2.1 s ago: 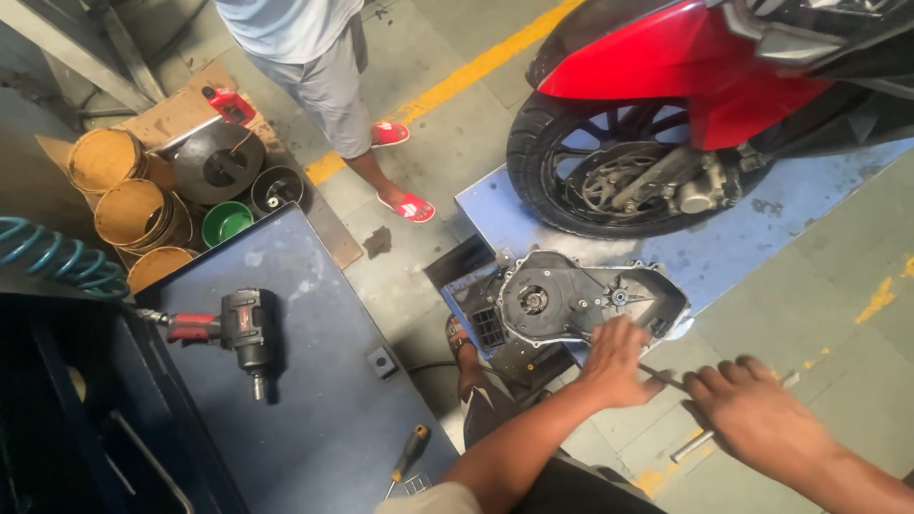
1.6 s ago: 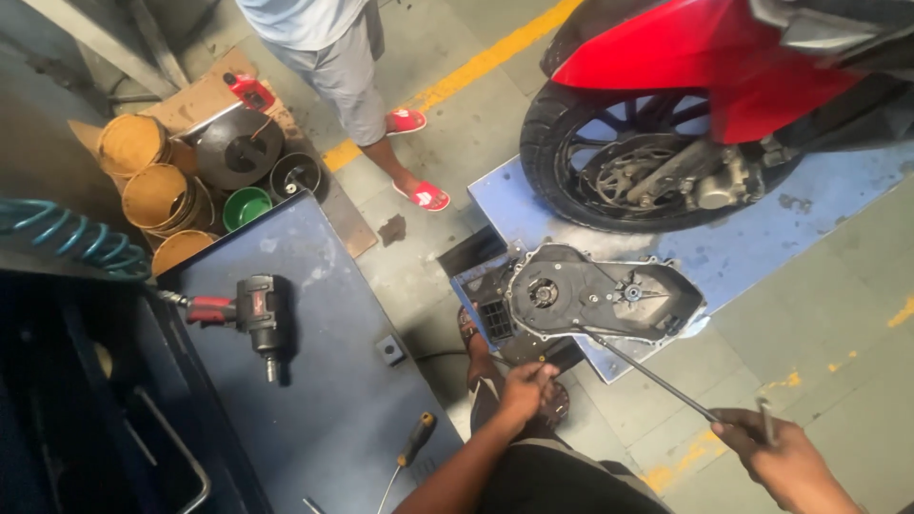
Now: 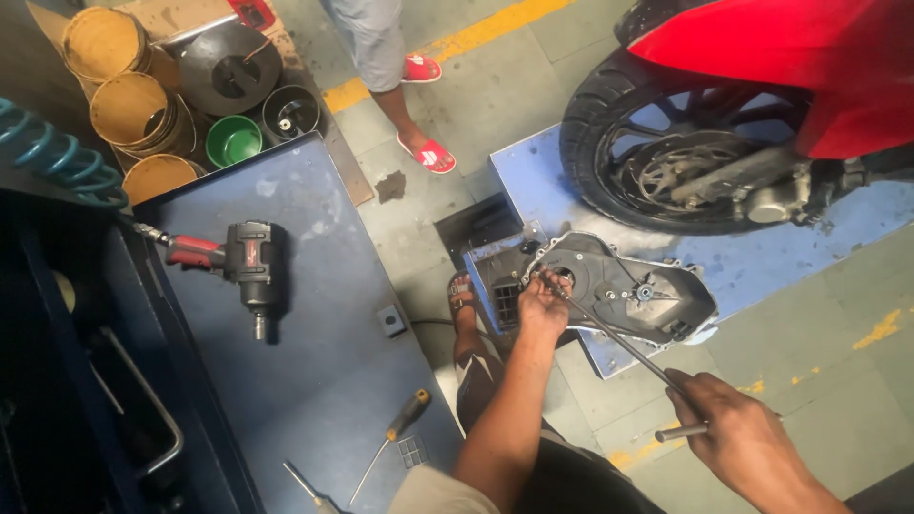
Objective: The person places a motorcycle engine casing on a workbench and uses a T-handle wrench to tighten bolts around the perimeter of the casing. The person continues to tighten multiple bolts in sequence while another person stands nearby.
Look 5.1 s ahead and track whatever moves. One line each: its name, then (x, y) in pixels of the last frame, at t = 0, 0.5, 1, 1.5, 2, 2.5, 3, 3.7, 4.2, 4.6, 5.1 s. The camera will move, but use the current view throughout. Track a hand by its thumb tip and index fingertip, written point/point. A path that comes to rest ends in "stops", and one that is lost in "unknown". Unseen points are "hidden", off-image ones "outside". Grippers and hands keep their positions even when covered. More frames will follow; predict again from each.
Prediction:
metal T-handle wrench: (636, 354) (645, 323) (643, 332) (644, 321) (636, 327) (639, 332) (641, 324) (646, 317) (653, 318) (655, 309) (650, 305)
left hand: (533, 272)/(543, 268) (622, 313)/(604, 282) (655, 295)/(634, 313) (648, 293)/(629, 310) (644, 290)/(623, 310) (647, 297)/(632, 309) (649, 295)/(637, 305) (650, 289)/(634, 298) (670, 307)/(658, 308) (665, 298)/(650, 306) (659, 288)/(643, 299)
right hand: (673, 407)/(668, 372) (655, 330)/(666, 347) (693, 382)/(683, 335) (680, 369)/(694, 350) (669, 363)/(691, 372) (668, 369)/(693, 372) (696, 365)/(689, 316) (700, 354)/(731, 362) (709, 344)/(706, 319) (724, 311)/(734, 343) (704, 347)/(728, 348)

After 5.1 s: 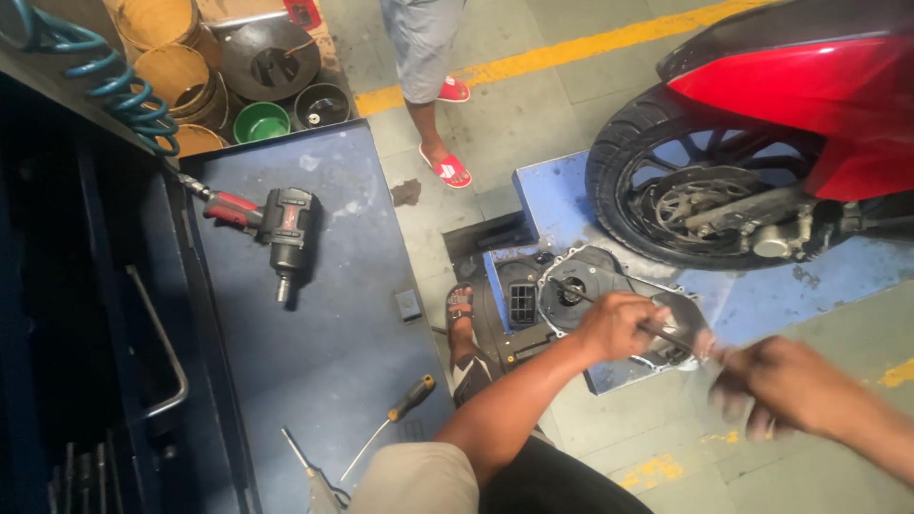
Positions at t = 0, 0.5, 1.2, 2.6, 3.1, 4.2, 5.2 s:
metal T-handle wrench: (654, 330) (650, 337) (645, 335) (645, 344) (644, 351) (652, 403) (618, 455)
left hand: (664, 317)/(647, 326) (654, 319)/(641, 327) (648, 315)/(635, 326) (640, 316)/(627, 326) (634, 318)/(620, 326) (528, 360)/(527, 356) (529, 346)/(539, 347)
right hand: (704, 371)/(724, 377) (716, 375)/(702, 346) (700, 383)/(713, 376) (710, 380)/(718, 366) (696, 399)/(696, 367) (693, 445)/(670, 440) outside/(666, 495)

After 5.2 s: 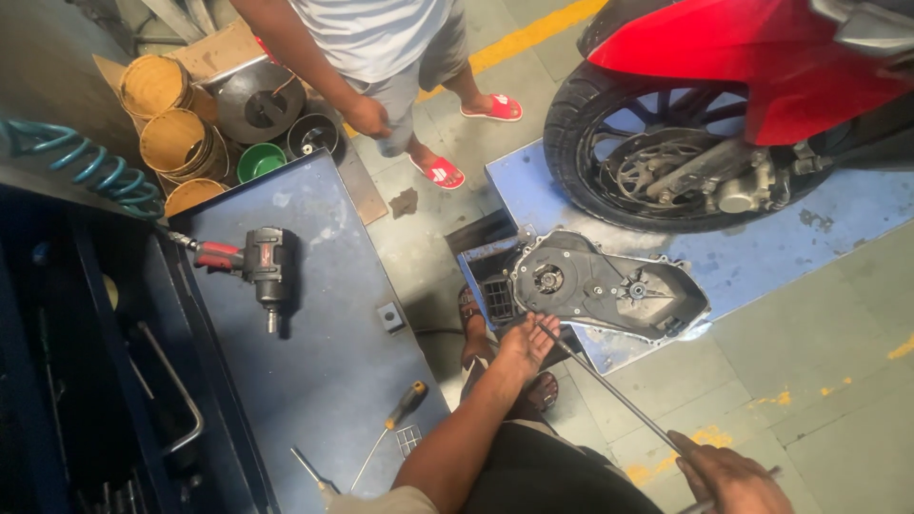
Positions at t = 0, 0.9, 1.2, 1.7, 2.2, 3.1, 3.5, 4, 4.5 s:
metal T-handle wrench: (628, 404) (631, 403) (613, 394) (622, 369) (626, 383) (624, 376) (629, 364) (624, 375) (618, 364)
left hand: (531, 316)/(541, 315) (540, 322)/(546, 319) (538, 314)/(549, 312) (534, 312)/(546, 314) (628, 356)/(609, 364) (632, 354)/(625, 359) (635, 359)/(633, 351) (626, 356)/(620, 358) (623, 349)/(615, 353)
right hand: (677, 463)/(677, 435) (684, 462)/(681, 439) (661, 457)/(655, 423) (662, 403)/(647, 373) (645, 389)/(633, 392) (673, 402)/(660, 367) (648, 382)/(669, 395) (657, 372)/(685, 427) (658, 410)/(665, 392)

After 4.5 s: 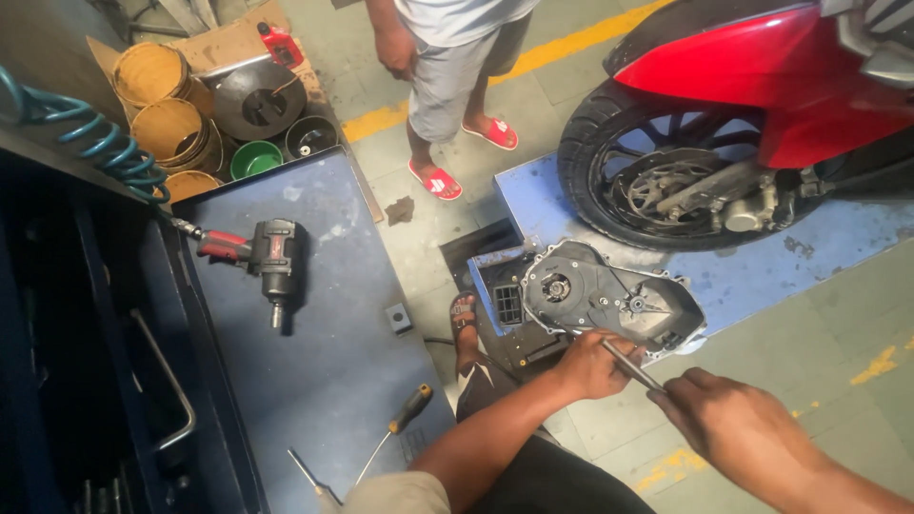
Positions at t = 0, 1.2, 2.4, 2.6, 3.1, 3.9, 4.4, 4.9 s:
metal T-handle wrench: (633, 370) (645, 360) (642, 372) (641, 372) (632, 378) (631, 371) (623, 386) (611, 382)
left hand: (637, 355)/(629, 359) (642, 352)/(644, 351) (638, 359)/(630, 360) (638, 356)/(636, 355) (633, 358)/(619, 363) (632, 347)/(617, 357) (539, 344)/(523, 281) (521, 336)/(514, 284)
right hand: (674, 415)/(680, 398) (705, 399)/(698, 367) (711, 409)/(658, 361) (693, 413)/(710, 397) (674, 399)/(685, 392) (671, 398)/(685, 396) (660, 414)/(629, 378) (626, 408)/(629, 396)

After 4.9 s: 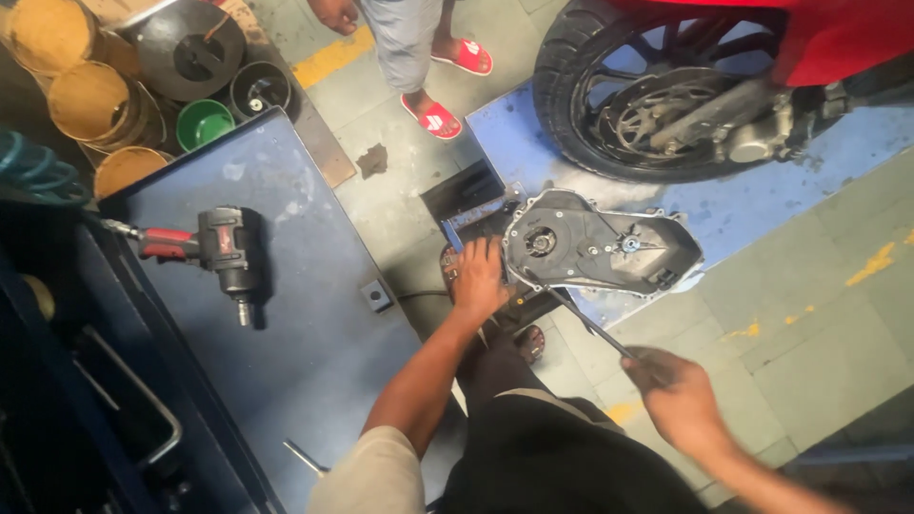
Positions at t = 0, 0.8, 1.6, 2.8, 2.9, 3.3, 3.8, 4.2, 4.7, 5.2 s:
metal T-handle wrench: (607, 337) (577, 339) (578, 349) (648, 371) (648, 370) (652, 369) (650, 333) (645, 367) (637, 346) (641, 347)
left hand: (511, 290)/(499, 237) (508, 291)/(496, 237) (512, 287)/(494, 234) (538, 281)/(541, 279) (539, 280)/(544, 279) (538, 282)/(544, 279) (529, 280)/(535, 280) (543, 282)/(554, 290) (580, 285)/(585, 297) (586, 285)/(600, 292)
right hand: (624, 364)/(627, 349) (594, 381)/(592, 361) (601, 393)/(602, 383) (680, 426)/(679, 400) (680, 429)/(680, 404) (684, 426)/(684, 397) (667, 354)/(663, 353) (673, 402)/(651, 395) (699, 410)/(680, 351) (689, 366)/(696, 331)

